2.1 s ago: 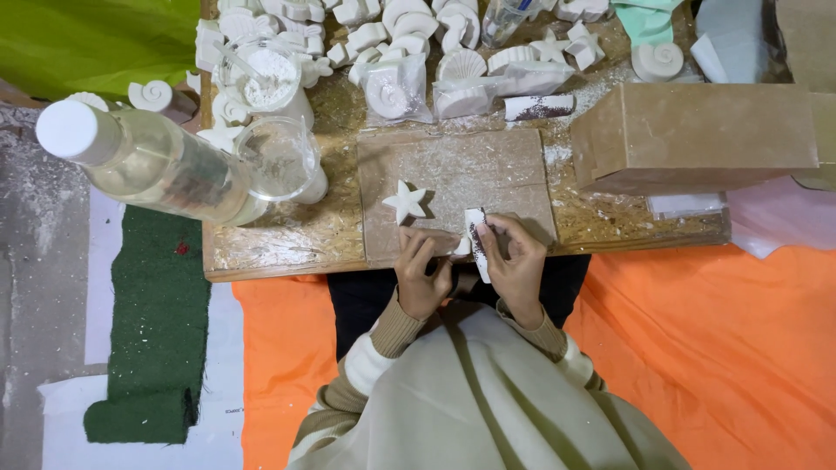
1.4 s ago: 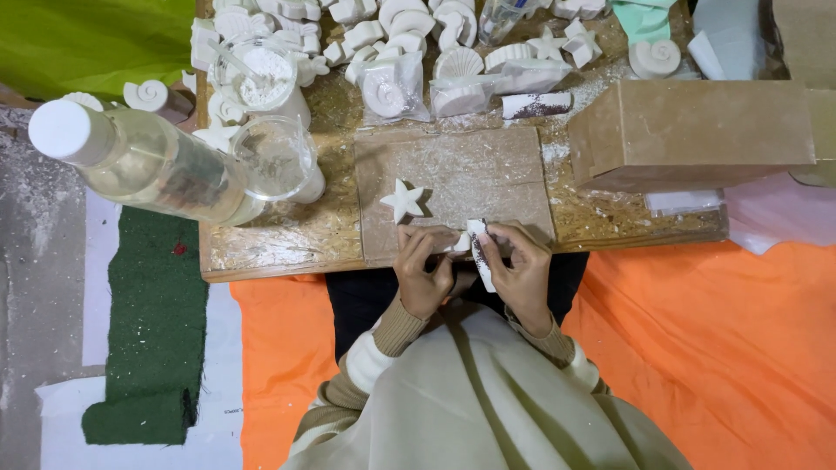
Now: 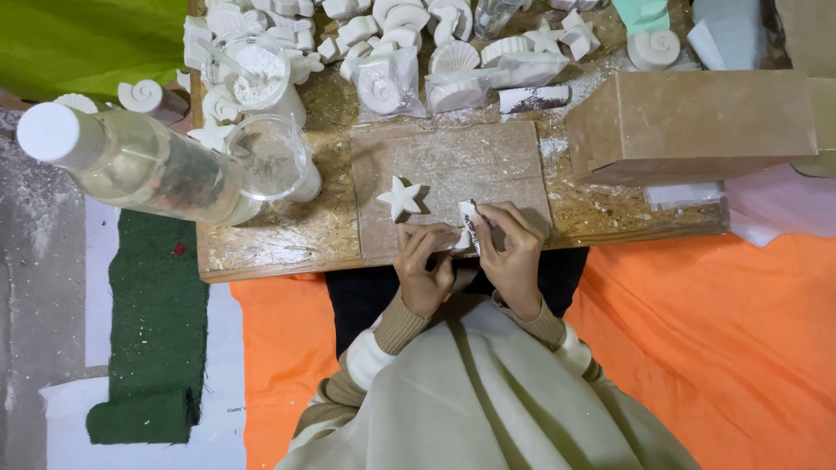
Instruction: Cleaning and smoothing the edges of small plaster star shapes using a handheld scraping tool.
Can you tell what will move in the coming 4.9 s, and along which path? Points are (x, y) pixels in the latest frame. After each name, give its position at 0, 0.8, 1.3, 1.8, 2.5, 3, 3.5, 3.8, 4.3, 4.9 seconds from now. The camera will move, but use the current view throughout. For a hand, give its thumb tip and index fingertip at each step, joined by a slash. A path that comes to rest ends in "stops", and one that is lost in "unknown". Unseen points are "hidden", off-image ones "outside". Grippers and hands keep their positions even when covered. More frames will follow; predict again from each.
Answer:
white plaster fish shape: (461, 239) (461, 241) (450, 241) (446, 238) (462, 240) (442, 233) (443, 233) stops
rolled sandpaper piece: (472, 227) (477, 244) (523, 203) (489, 248) (470, 224) (527, 197) (490, 214) (481, 215) stops
left hand: (446, 240)/(462, 240) (446, 242)/(462, 242) (453, 239)/(450, 241) (456, 238)/(443, 230) (461, 242)/(460, 239) (442, 233)/(445, 211) (453, 238)/(444, 217) (457, 238)/(445, 230) stops
right hand: (478, 215)/(474, 209) (481, 231)/(477, 225) (533, 187)/(537, 173) (488, 232)/(494, 222) (471, 211)/(466, 210) (551, 180)/(554, 181) (490, 219)/(480, 224) (483, 218)/(466, 234) (493, 212)/(469, 235) (489, 220)/(466, 243)

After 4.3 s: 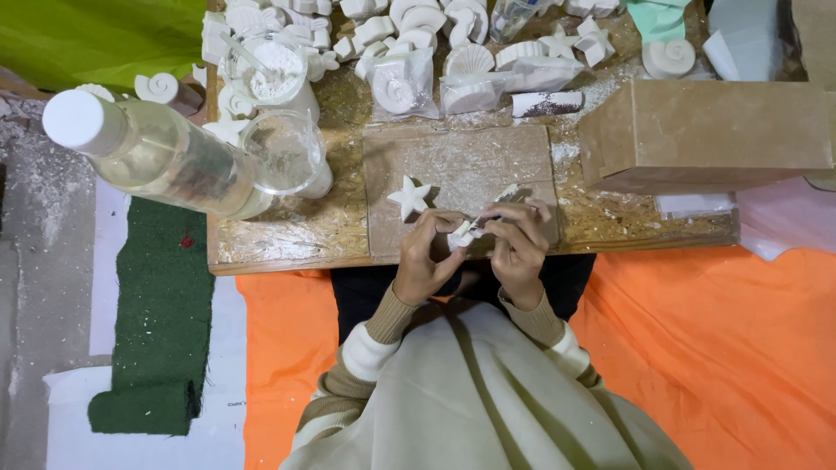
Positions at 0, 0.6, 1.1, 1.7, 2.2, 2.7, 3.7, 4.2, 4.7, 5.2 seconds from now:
rolled sandpaper piece: (494, 211) (490, 214) (488, 220) (498, 215) (488, 224) (498, 216) (487, 223) (505, 214) (510, 190) (508, 193)
right hand: (504, 213)/(480, 235) (501, 221)/(476, 243) (490, 231)/(465, 252) (511, 217)/(481, 237) (487, 234)/(461, 253) (503, 220)/(474, 240) (487, 233)/(463, 252) (516, 212)/(487, 227) (506, 195)/(508, 185) (455, 239)/(459, 219)

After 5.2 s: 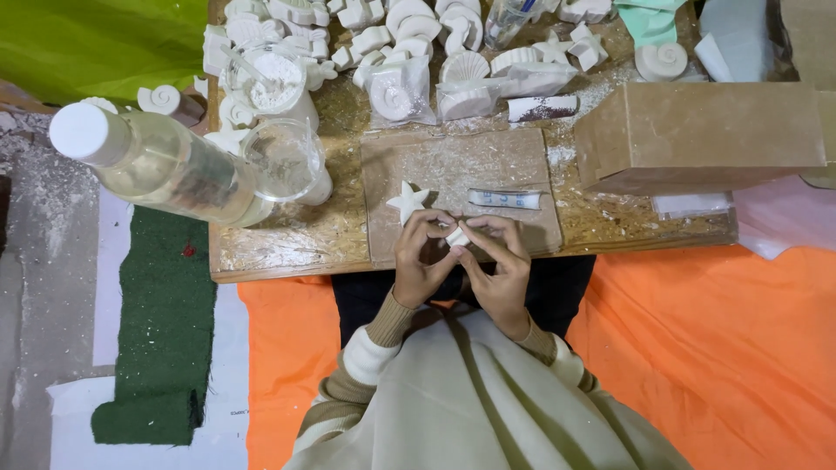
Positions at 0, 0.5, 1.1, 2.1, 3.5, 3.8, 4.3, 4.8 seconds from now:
white plaster fish shape: (457, 238) (460, 239) (473, 236) (461, 217) (465, 217) (457, 216) (438, 216) (449, 219)
rolled sandpaper piece: (504, 198) (504, 198) (504, 198) (504, 198) (504, 198) (504, 198) (506, 195) (481, 239)
left hand: (471, 242)/(456, 231) (468, 242)/(459, 230) (475, 243)/(476, 215) (454, 229)/(451, 197) (454, 225)/(448, 220) (446, 220)/(451, 198) (435, 221)/(431, 184) (449, 228)/(442, 192)
right hand: (452, 243)/(456, 224) (510, 216)/(499, 233) (470, 234)/(481, 212) (487, 222)/(485, 197) (487, 213)/(488, 204) (480, 210)/(482, 191) (503, 194)/(501, 189) (482, 231)/(479, 228)

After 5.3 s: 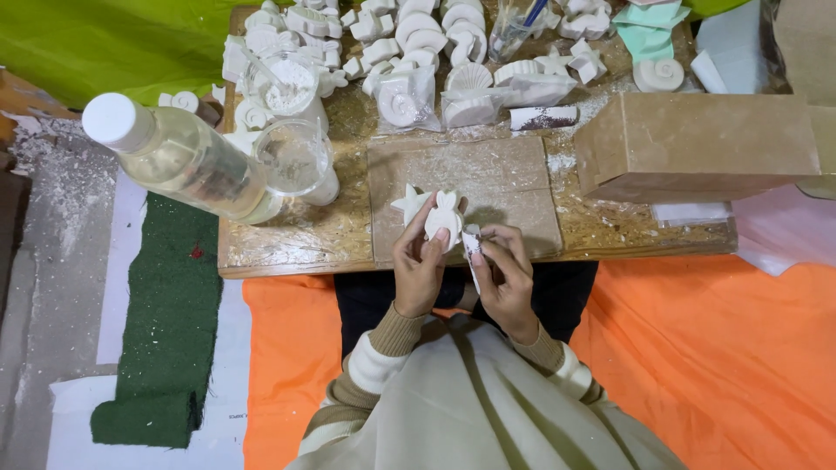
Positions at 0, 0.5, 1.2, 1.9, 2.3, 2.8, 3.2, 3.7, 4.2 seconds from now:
white plaster fish shape: (444, 222) (449, 224) (455, 228) (460, 230) (463, 232) stops
rolled sandpaper piece: (474, 258) (496, 255) (484, 237) (479, 245) (483, 245) stops
left hand: (441, 231)/(431, 198) (431, 222)/(451, 205) (443, 227)/(471, 211) (456, 237)/(473, 215) (460, 241)/(478, 221) (457, 241)/(477, 223) stops
right hand: (474, 252)/(470, 251) (504, 245)/(493, 246) (485, 244)/(478, 238) (482, 253)/(477, 252) (486, 252)/(480, 252) (487, 250)/(479, 247) (487, 250)/(480, 248) (488, 249)/(482, 245) (491, 241)/(480, 235)

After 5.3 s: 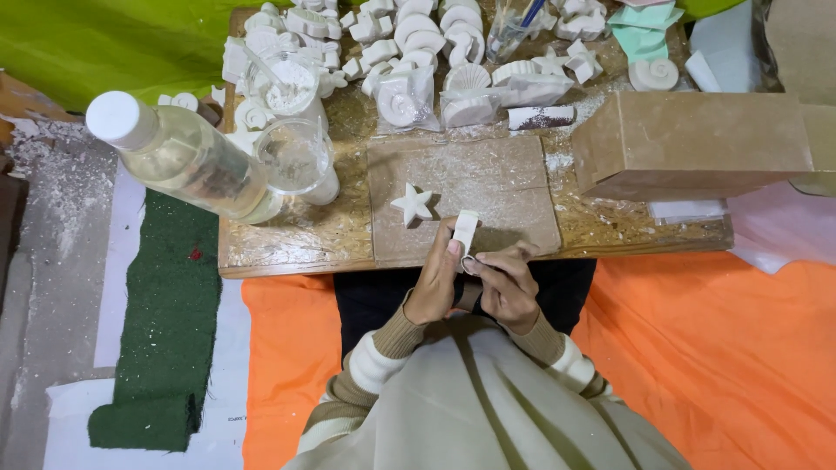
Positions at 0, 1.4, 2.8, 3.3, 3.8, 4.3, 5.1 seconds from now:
white plaster fish shape: (464, 234) (450, 222) (453, 220) (463, 230) (463, 229) (453, 222) (449, 226)
rolled sandpaper piece: (474, 264) (505, 198) stops
left hand: (450, 239)/(478, 222) (447, 235)/(458, 211) (454, 232)/(458, 201) (466, 243)/(471, 207) (459, 239)/(466, 206) (454, 237)/(459, 210) (458, 241)/(448, 215)
right hand: (483, 259)/(466, 261) (466, 245)/(475, 230) (509, 198)/(503, 198) (458, 225)/(468, 214) (468, 222)/(478, 213) (480, 239)/(475, 213) (458, 241)/(481, 210)

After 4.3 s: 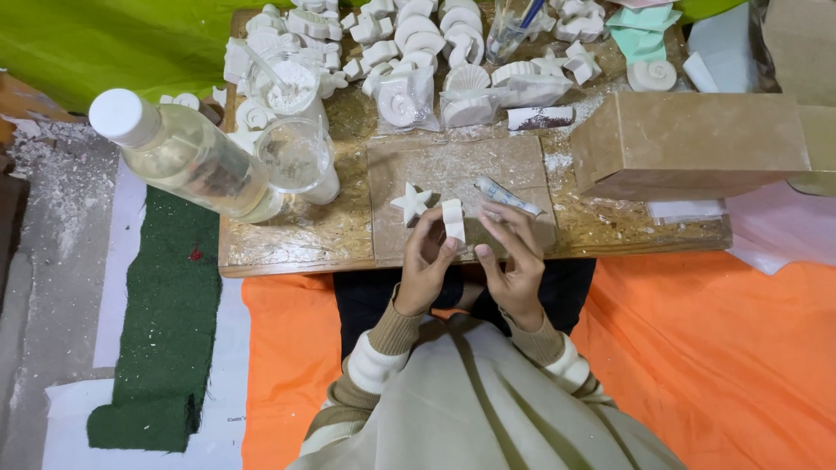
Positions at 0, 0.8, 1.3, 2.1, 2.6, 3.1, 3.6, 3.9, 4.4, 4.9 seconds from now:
white plaster fish shape: (453, 222) (450, 226) (434, 216) (451, 231) (453, 240) (455, 238) stops
rolled sandpaper piece: (507, 197) (507, 197) (505, 198) (492, 229) (478, 238) (480, 240) (497, 240) (505, 238) (506, 234) (509, 214)
left hand: (455, 237)/(459, 210) (459, 241)/(448, 216) (447, 230)/(435, 203) (456, 241)/(457, 212) (462, 249)/(464, 217) (462, 246)/(466, 222) (457, 241)/(471, 225) (453, 237)/(472, 224) (451, 238)/(472, 225) (453, 237)/(461, 222)
right hand: (480, 239)/(475, 213) (459, 241)/(482, 210) (527, 204)/(513, 209) (495, 237)/(503, 240) (490, 245)/(483, 240) (484, 249)/(473, 237) (509, 239)/(479, 242) (509, 241)/(479, 252) (517, 227)/(486, 230) (526, 211)/(488, 210)

